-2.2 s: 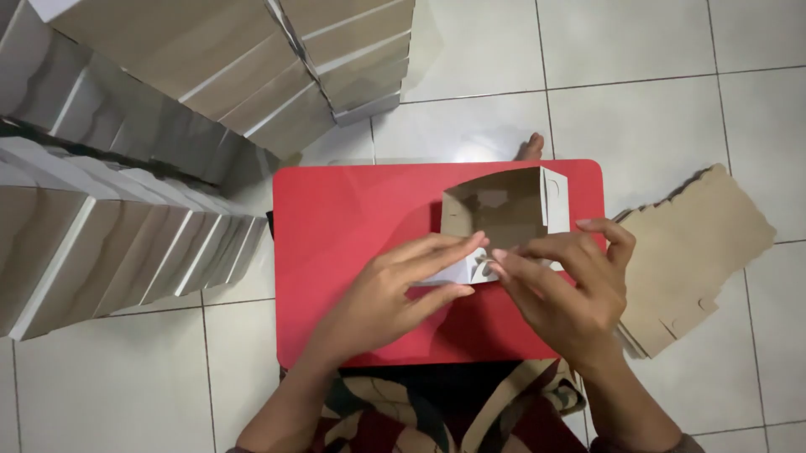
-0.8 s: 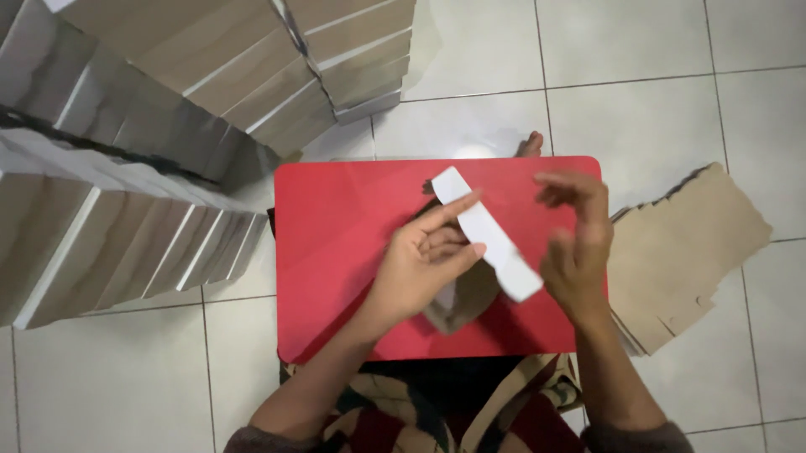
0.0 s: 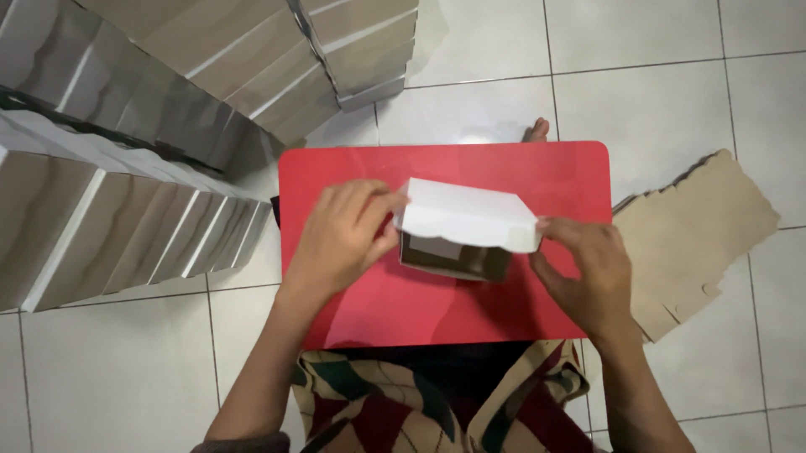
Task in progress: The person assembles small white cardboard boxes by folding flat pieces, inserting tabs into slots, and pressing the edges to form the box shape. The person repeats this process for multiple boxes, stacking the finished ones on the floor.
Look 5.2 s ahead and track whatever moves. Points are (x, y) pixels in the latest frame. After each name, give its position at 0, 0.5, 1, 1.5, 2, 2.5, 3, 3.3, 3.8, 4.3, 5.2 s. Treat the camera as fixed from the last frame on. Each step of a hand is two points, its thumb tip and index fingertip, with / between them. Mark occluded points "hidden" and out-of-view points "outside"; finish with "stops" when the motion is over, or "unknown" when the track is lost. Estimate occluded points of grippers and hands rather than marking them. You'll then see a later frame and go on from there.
white cardboard box: (463, 229) (458, 231) (458, 228) (455, 231) (454, 229) (451, 230) (446, 206) (447, 194) (438, 203) (424, 214) outside
left hand: (396, 226)/(395, 202) (422, 293)/(418, 245) (424, 288)/(415, 235) (410, 285)/(418, 235) (449, 257)/(445, 218) (453, 287)/(436, 203) (498, 254)/(504, 186) (500, 240)/(504, 173) (500, 253)/(510, 191) (414, 245)/(361, 201) outside
right hand: (536, 244)/(540, 224) (505, 277)/(526, 240) (501, 270)/(533, 233) (499, 269)/(518, 240) (501, 230)/(505, 192) (524, 255)/(522, 219) (494, 249)/(500, 236) (496, 234)/(497, 226) (493, 244)/(520, 214) (487, 221)/(477, 193) outside

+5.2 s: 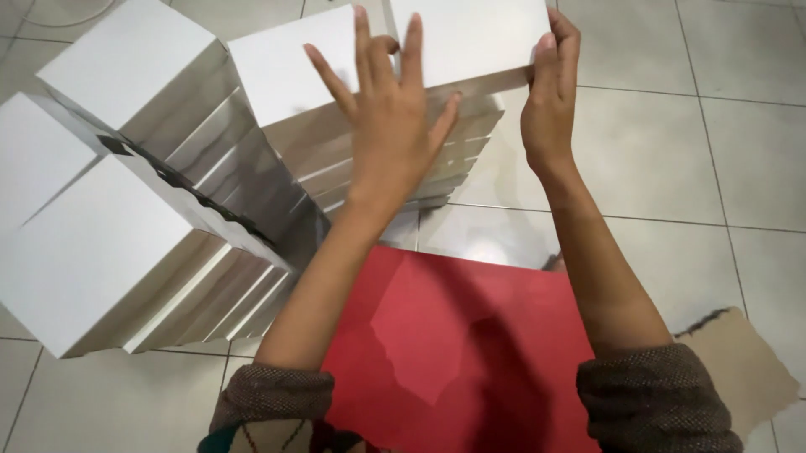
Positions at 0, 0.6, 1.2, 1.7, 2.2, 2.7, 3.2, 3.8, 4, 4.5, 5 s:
white cardboard box: (472, 35) (453, 47) hidden hidden hidden hidden hidden hidden hidden hidden hidden
white and brown cardboard box blank: (737, 371) (737, 371) (737, 371) (737, 371) (474, 119) (490, 119) (506, 302) (491, 345) (488, 347) (489, 343) (483, 389)
left hand: (458, 89)/(416, 13) (468, 127)/(421, 45) (407, 263)/(390, 222) (400, 218)/(401, 195) (436, 211)/(452, 182) (472, 177)/(476, 174) (445, 378)/(475, 353) (422, 424)/(415, 407) (452, 410)/(454, 366) outside/(458, 383) outside/(448, 450)
right hand: (551, 39)/(539, 12) (523, 54)/(509, 39) (447, 235)/(457, 196) (473, 220)/(465, 191) (483, 222)/(477, 194) (546, 207)/(524, 182) (599, 386)/(544, 349) (529, 446)/(523, 428) (476, 413)/(497, 365) (503, 410)/(517, 372) outside/(551, 406)

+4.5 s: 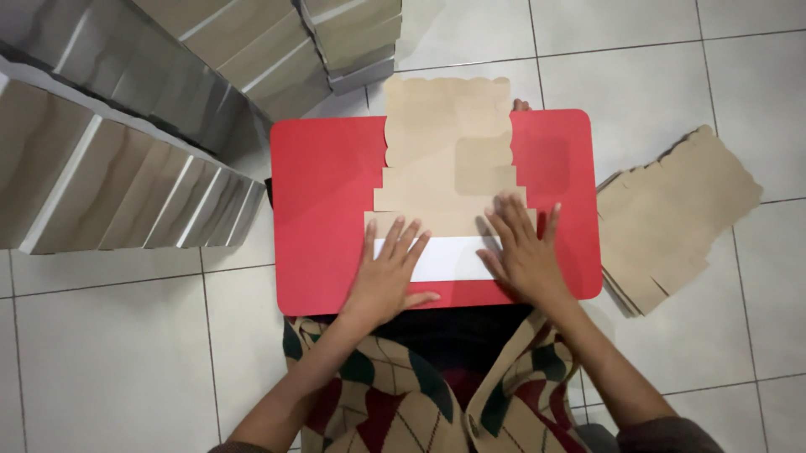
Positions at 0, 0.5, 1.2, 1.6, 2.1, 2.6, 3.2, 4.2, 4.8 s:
white and brown cardboard box blank: (450, 182) (450, 229) (442, 201) (447, 189) (440, 190) (443, 179) (445, 183) (450, 199) (444, 183)
left hand: (440, 302)/(429, 235) (431, 311)/(420, 285) (457, 221)/(456, 182) (450, 216)/(453, 174) (405, 186)/(392, 150) (413, 164)/(421, 126) (405, 181)/(397, 144) (381, 197)/(356, 165) (329, 292)/(371, 261)
right hand: (477, 250)/(486, 212) (537, 328)/(519, 230) (532, 167)/(547, 159) (429, 222)/(440, 181) (477, 198)/(477, 164) (457, 168)/(464, 126) (479, 174)/(491, 143) (528, 193)/(566, 155) (497, 287)/(498, 283)

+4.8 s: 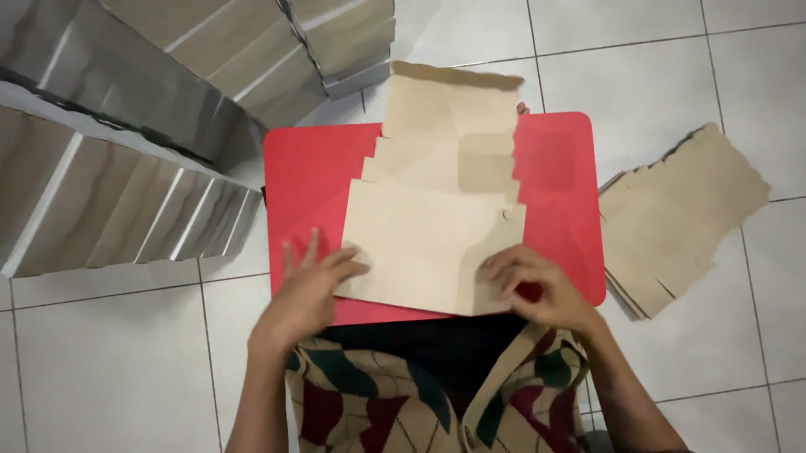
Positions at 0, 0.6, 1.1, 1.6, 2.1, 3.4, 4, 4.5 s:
white and brown cardboard box blank: (441, 195) (436, 192) (440, 199) (450, 184) (447, 185) (437, 176) (421, 185) (419, 165)
left hand: (325, 307)/(367, 274) (448, 321)/(452, 311) (447, 313)/(441, 306) (434, 267)/(448, 244) (436, 267)/(460, 247) (454, 255)/(461, 239) (443, 232)/(459, 200) (473, 196)/(462, 193)
right hand: (497, 301)/(499, 296) (532, 250)/(541, 237) (515, 249)/(514, 248) (520, 224)/(532, 220) (516, 189)/(521, 210) (494, 178)/(501, 171) (465, 226)/(470, 220) (510, 235)/(526, 222)

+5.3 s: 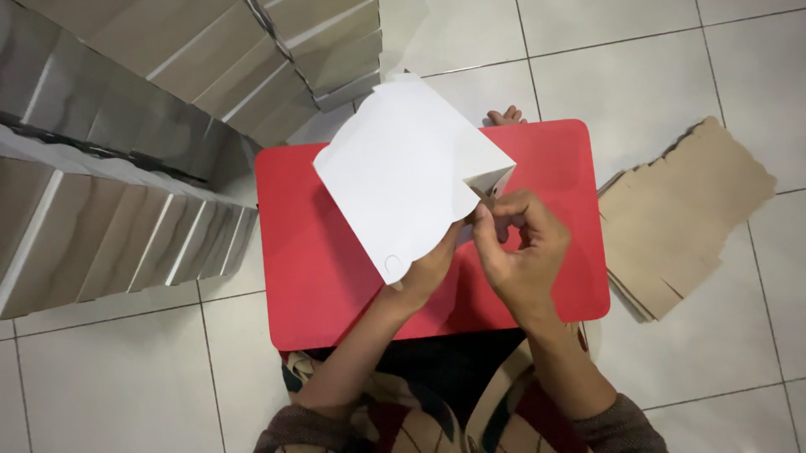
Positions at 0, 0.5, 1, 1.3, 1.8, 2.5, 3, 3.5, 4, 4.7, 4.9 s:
white and brown cardboard box blank: (409, 180) (412, 186) (413, 182) (414, 172) (425, 145) (423, 148) (414, 142) (408, 138) (413, 123) (419, 142) (424, 141)
left hand: (448, 209)/(449, 192) (458, 198)/(445, 178) (452, 201)/(430, 175) (440, 187)/(441, 204) (472, 217)/(478, 211) (467, 169)/(476, 154) (457, 161)/(467, 140) (450, 157)/(460, 134) (413, 123)/(430, 117) (479, 239)/(488, 183) (477, 222)/(491, 202)
right hand: (479, 207)/(493, 218) (472, 198)/(477, 205) (459, 182)/(471, 180) (440, 212)/(473, 143) (473, 192)/(526, 123) (471, 147)/(478, 144) (465, 131)/(468, 136) (465, 144)/(471, 143) (469, 194)/(544, 97) (495, 92)/(496, 93) (506, 70)/(499, 89)

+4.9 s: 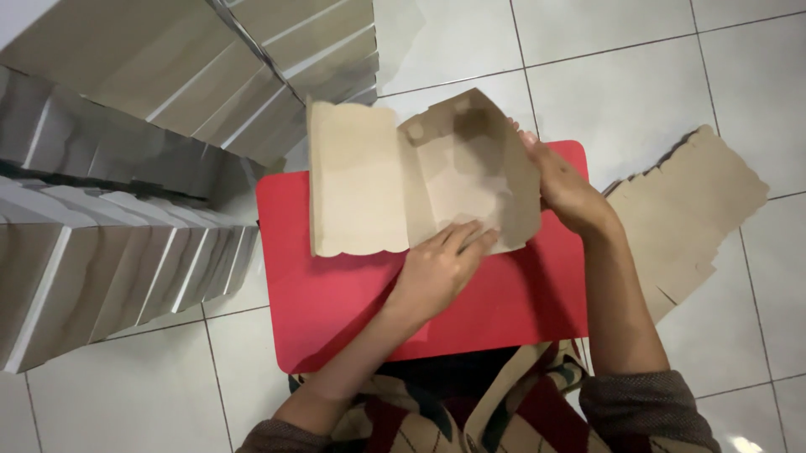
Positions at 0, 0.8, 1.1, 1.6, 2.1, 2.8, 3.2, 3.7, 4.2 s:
white and brown cardboard box blank: (426, 179) (424, 159) (425, 172) (409, 176) (407, 178) (380, 181) (375, 188) (356, 187) (369, 182)
left hand: (478, 253)/(492, 235) (462, 242)/(478, 230) (408, 227)/(423, 211) (431, 232)/(435, 227) (438, 238)/(446, 233) (439, 217)/(438, 197) (444, 217)/(417, 228) (404, 215)/(399, 212) (410, 223)/(415, 208)
right hand: (508, 124)/(500, 127) (501, 195)/(521, 166) (503, 195)/(520, 180) (496, 194)/(501, 184) (499, 194)/(504, 183) (456, 211)/(457, 182) (473, 231)/(476, 225) (457, 235)/(462, 233) (425, 229)/(433, 230)

